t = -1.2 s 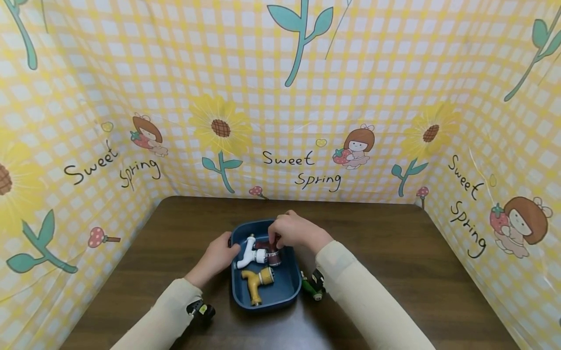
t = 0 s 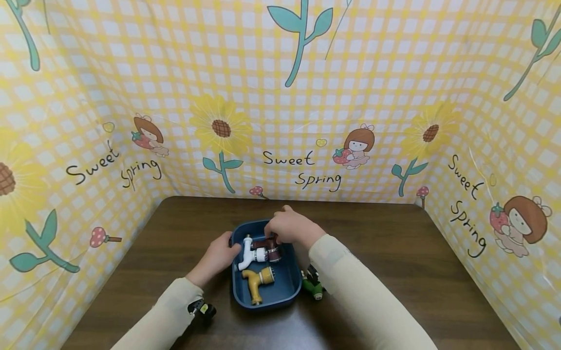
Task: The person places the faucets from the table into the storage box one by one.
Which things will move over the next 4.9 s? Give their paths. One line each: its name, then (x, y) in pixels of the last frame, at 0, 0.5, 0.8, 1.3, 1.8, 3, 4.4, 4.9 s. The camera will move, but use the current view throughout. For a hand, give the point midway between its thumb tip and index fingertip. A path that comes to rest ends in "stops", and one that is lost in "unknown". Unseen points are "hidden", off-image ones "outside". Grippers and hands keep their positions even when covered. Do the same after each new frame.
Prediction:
right hand: (264, 240) (264, 238) (263, 236) (263, 236) (263, 235) (271, 237) (286, 236) (295, 238)

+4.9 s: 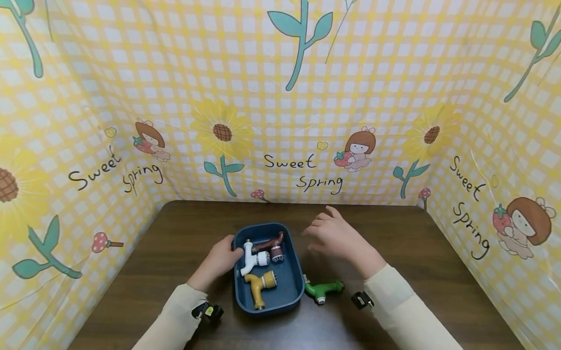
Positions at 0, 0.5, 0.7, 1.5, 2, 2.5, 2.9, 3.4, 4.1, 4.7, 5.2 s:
right hand: (297, 241) (304, 246) (306, 249) (313, 260) (317, 267) (322, 272) (322, 276) (322, 281) (322, 285) stops

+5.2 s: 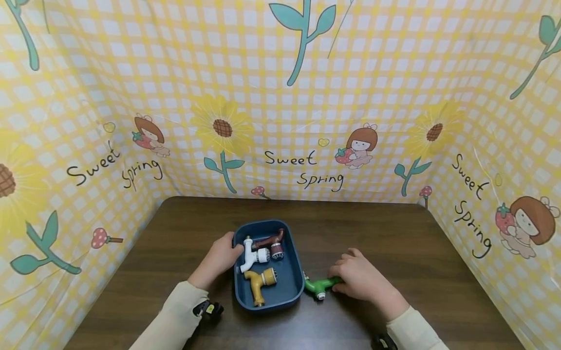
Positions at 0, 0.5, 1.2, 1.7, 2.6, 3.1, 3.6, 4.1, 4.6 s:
green faucet: (320, 286) (324, 285) (330, 283) (331, 280) (324, 271) (316, 266) (306, 262) (296, 259) (287, 259)
right hand: (322, 283) (326, 280) (332, 276) (333, 272) (325, 263) (318, 257) (306, 251) (297, 248) (287, 248)

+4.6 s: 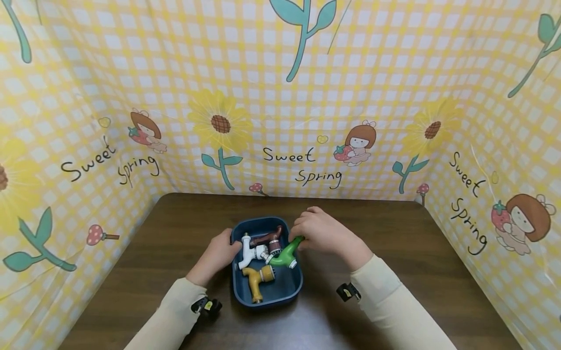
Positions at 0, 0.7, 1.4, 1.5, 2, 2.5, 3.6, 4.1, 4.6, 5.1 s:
green faucet: (286, 257) (281, 265) (283, 269) (283, 269) (283, 272) (284, 275) (283, 278) stops
right hand: (286, 245) (279, 249) (276, 252) (275, 252) (275, 255) (274, 258) (272, 261) stops

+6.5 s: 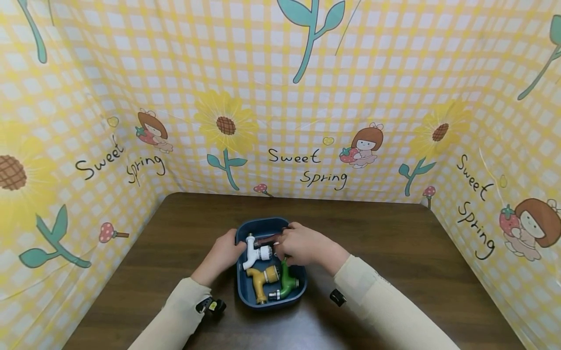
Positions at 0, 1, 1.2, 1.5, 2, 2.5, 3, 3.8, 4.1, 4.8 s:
right hand: (274, 261) (275, 256) (277, 254) (280, 252) (284, 249) (291, 250) (294, 250) (301, 253) (304, 252) (307, 248)

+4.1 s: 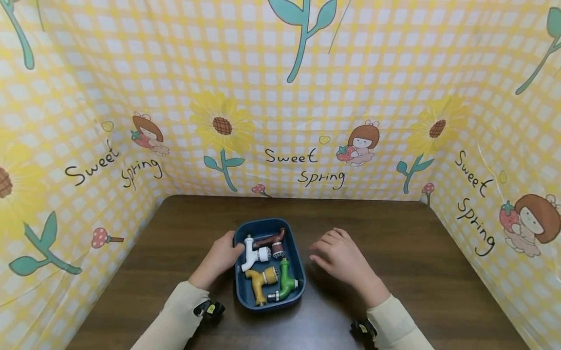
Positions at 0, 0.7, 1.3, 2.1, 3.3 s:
right hand: (302, 253) (305, 248) (305, 249) (310, 244) (315, 242)

